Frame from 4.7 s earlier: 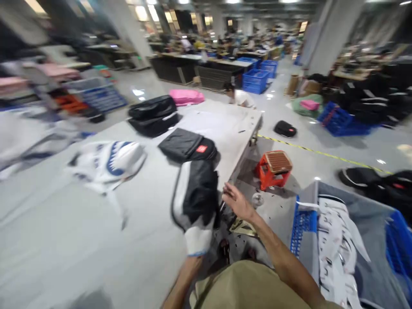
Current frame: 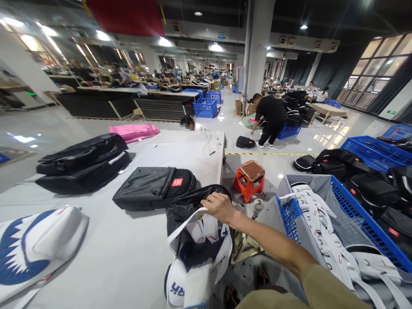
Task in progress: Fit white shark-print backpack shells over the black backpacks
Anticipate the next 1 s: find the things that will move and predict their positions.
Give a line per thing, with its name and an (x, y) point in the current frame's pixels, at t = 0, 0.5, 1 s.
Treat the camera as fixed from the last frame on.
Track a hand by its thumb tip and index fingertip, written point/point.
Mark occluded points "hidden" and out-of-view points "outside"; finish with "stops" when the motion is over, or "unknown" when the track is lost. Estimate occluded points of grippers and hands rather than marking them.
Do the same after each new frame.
black backpack with white shark-print shell: (196, 243) (201, 246) (220, 258)
right hand: (196, 212)/(204, 206) (201, 223)/(212, 217) (237, 230)/(238, 224)

